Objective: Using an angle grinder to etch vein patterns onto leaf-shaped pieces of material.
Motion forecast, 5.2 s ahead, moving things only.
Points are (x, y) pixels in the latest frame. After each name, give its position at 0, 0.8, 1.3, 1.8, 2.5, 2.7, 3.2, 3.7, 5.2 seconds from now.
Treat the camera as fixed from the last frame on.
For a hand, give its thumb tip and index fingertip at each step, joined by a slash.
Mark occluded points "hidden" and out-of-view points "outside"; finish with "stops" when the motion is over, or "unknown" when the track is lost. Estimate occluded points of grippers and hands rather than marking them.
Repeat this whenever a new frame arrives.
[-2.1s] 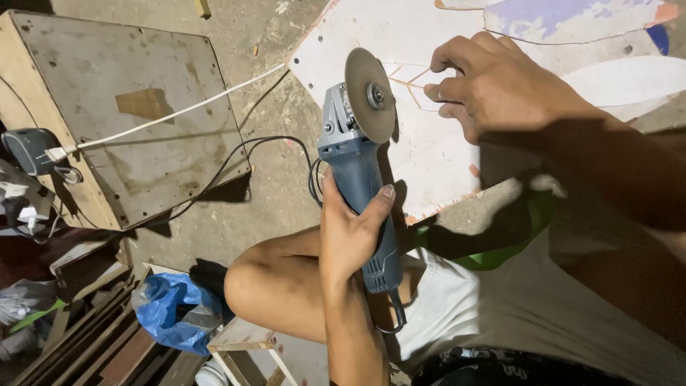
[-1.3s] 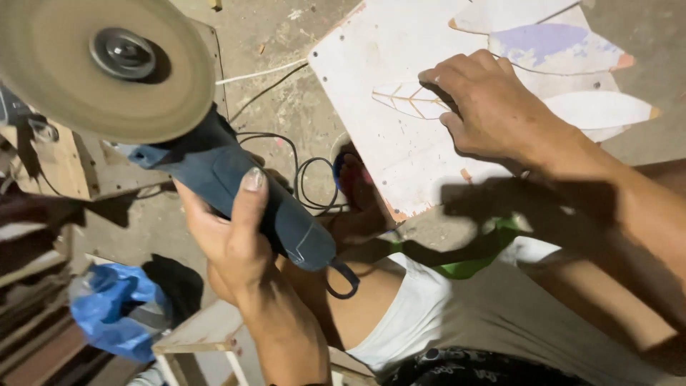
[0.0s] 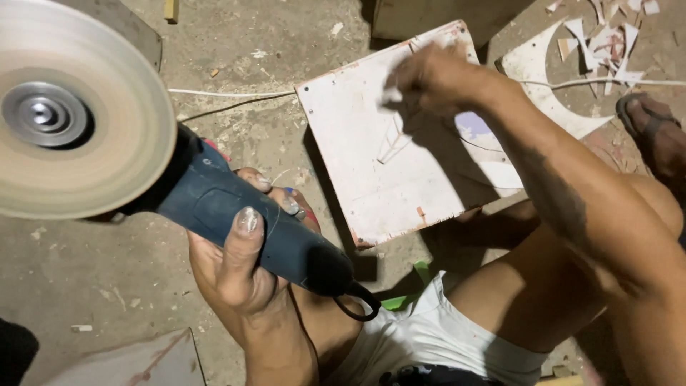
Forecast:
blue angle grinder: (198, 191) (211, 184) (219, 173) (298, 173) (342, 167) (345, 165) (349, 166) (350, 161) (338, 176)
white leaf cutout with branching veins: (397, 137) (385, 120) (386, 119) (372, 138) (382, 149) (385, 147) (390, 145) (389, 143) (380, 133)
left hand: (249, 221)/(209, 150) (263, 212)/(228, 151) (269, 205)/(236, 146) (335, 186)/(295, 162) (380, 185)/(302, 138) (382, 181)/(307, 136) (381, 182)/(308, 136) (384, 181)/(310, 131) (361, 200)/(300, 138)
right hand: (395, 104)/(391, 108) (371, 142)/(404, 105) (368, 147)/(406, 113) (391, 162)/(396, 142) (391, 162)/(396, 163) (398, 162)/(397, 162) (403, 159)/(400, 165) (404, 161)/(401, 168) (398, 159)/(398, 151)

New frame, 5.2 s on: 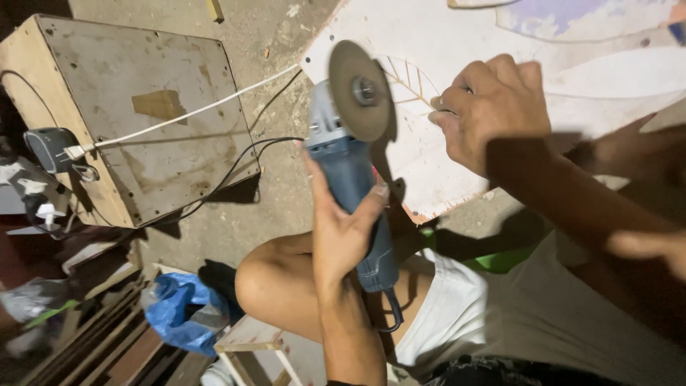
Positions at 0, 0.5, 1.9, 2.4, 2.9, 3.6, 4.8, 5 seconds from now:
blue angle grinder: (350, 172) (303, 186) (332, 179) (348, 173) (351, 173) (352, 170) (310, 183) (331, 189)
white leaf cutout with branching veins: (411, 89) (407, 86) (392, 95) (397, 81) (398, 80) (399, 78) (389, 109) (385, 104)
left hand: (379, 193)/(305, 142) (336, 192)/(255, 168) (361, 197)/(295, 158) (378, 192)/(313, 156) (381, 193)/(317, 154) (382, 189)/(324, 146) (344, 200)/(272, 164) (360, 207)/(296, 170)
right hand: (442, 114)/(441, 103) (414, 107)/(437, 99) (401, 118)/(405, 83) (407, 102)/(411, 88) (407, 100)/(409, 86) (410, 100)/(413, 87) (412, 97)/(392, 80) (406, 102)/(392, 79)

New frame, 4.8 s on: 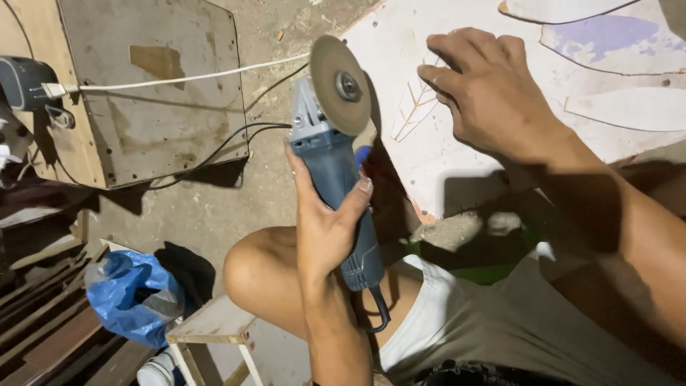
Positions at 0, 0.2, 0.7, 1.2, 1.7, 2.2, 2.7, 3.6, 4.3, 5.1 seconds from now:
blue angle grinder: (330, 166) (351, 175) (368, 177) (366, 176) (366, 175) (361, 158) (318, 169) (322, 176) (358, 166) (392, 158)
white leaf cutout with branching veins: (418, 102) (415, 96) (423, 93) (420, 92) (421, 92) (418, 95) (418, 104) (442, 134) (424, 82) (445, 90)
left hand: (364, 188)/(292, 141) (380, 198)/(315, 151) (393, 200)/(334, 153) (394, 200)/(335, 151) (396, 199)/(335, 150) (391, 181)/(323, 131) (352, 190)/(284, 150) (357, 187)/(275, 153) (397, 184)/(314, 137) (433, 181)/(352, 126)
right hand: (444, 93)/(427, 72) (437, 97)/(427, 71) (438, 99)/(435, 69) (437, 100)/(434, 70) (440, 99)/(436, 70) (441, 104)/(435, 75) (439, 105)/(422, 67) (468, 113)/(461, 84) (442, 123)/(447, 113) (459, 114)/(457, 115)

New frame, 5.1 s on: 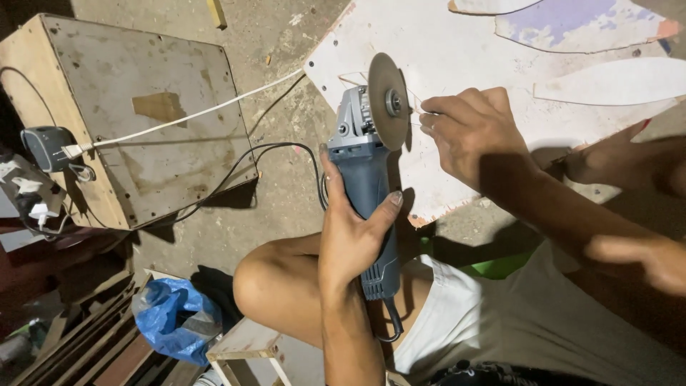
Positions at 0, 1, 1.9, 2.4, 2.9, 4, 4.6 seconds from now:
blue angle grinder: (364, 177) (365, 175) (273, 186) (192, 264) (201, 264) (204, 254) (196, 269)
white leaf cutout with branching veins: (411, 104) (414, 104) (386, 107) (381, 119) (380, 119) outside outside
white leaf cutout with tan tip: (491, 5) (491, 5) (491, 5) (491, 5) (491, 5) (515, 19) (458, 72)
left hand: (405, 195)/(325, 150) (405, 196)/(327, 151) (322, 193)/(230, 165) (220, 281)/(186, 237) (231, 291)/(196, 232) (236, 280)/(204, 211) (215, 269)/(205, 251)
right hand: (428, 125)/(426, 127) (429, 125)/(430, 129) (418, 137)/(428, 130) (426, 138)/(426, 94) (432, 122)/(436, 117) (575, 17)/outside (503, 81)/(506, 74)

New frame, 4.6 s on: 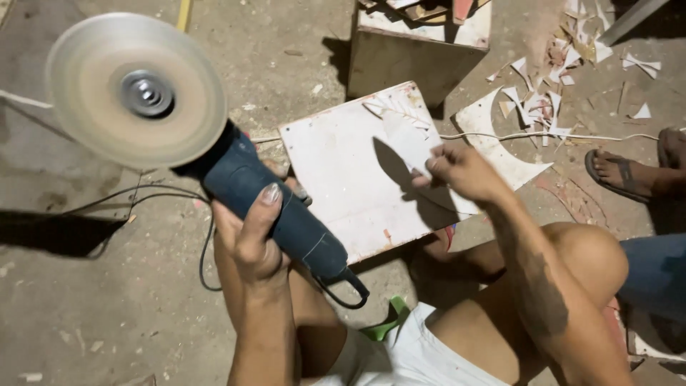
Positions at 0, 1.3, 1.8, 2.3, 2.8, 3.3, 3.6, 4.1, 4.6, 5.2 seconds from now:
blue angle grinder: (238, 177) (190, 220) (218, 227) (207, 229) (218, 232) (233, 227) (249, 222) (274, 220) (280, 217) (301, 202)
white leaf cutout with tan tip: (409, 145) (353, 192) (352, 190) (353, 186) (356, 185) (355, 187) (355, 189) (355, 184) (355, 184) (357, 177)
left hand: (271, 177)/(251, 166) (237, 243)/(196, 190) (264, 240)/(218, 186) (239, 249)/(208, 195) (248, 250)/(216, 198) (265, 242)/(234, 189) (284, 226)/(255, 211) (306, 237)/(273, 201) (312, 233)/(257, 189) (326, 222)/(262, 181)
right hand: (425, 161)/(421, 162) (351, 209)/(367, 169) (348, 208)/(366, 170) (351, 204)/(363, 169) (353, 202)/(364, 167) (355, 205)/(361, 169) (365, 200)/(364, 172) (424, 168)/(425, 145) (411, 175)/(416, 160) (353, 195)/(354, 188)

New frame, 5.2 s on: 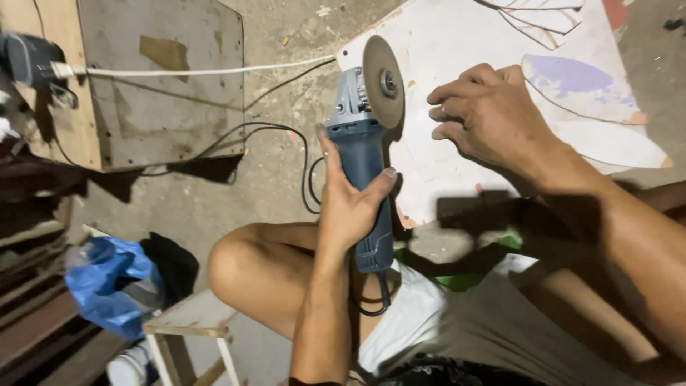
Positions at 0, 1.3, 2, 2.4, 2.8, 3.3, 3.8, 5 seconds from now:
blue angle grinder: (361, 153) (372, 148) (380, 167) (382, 177) (392, 189) (397, 211) (349, 202) (295, 177)
white leaf cutout with tan tip: (429, 116) (434, 129) (442, 129) (441, 131) (439, 124) (437, 116) (435, 109) (414, 129)
left hand: (389, 177)/(320, 132) (398, 172)/(334, 127) (405, 189)/(347, 144) (408, 201)/(353, 154) (418, 211)/(362, 164) (435, 229)/(360, 182) (377, 224)/(332, 170) (335, 185)/(263, 144)
right hand: (436, 131)/(439, 120) (445, 130)/(442, 128) (454, 123)/(452, 119) (450, 120)/(457, 118) unknown

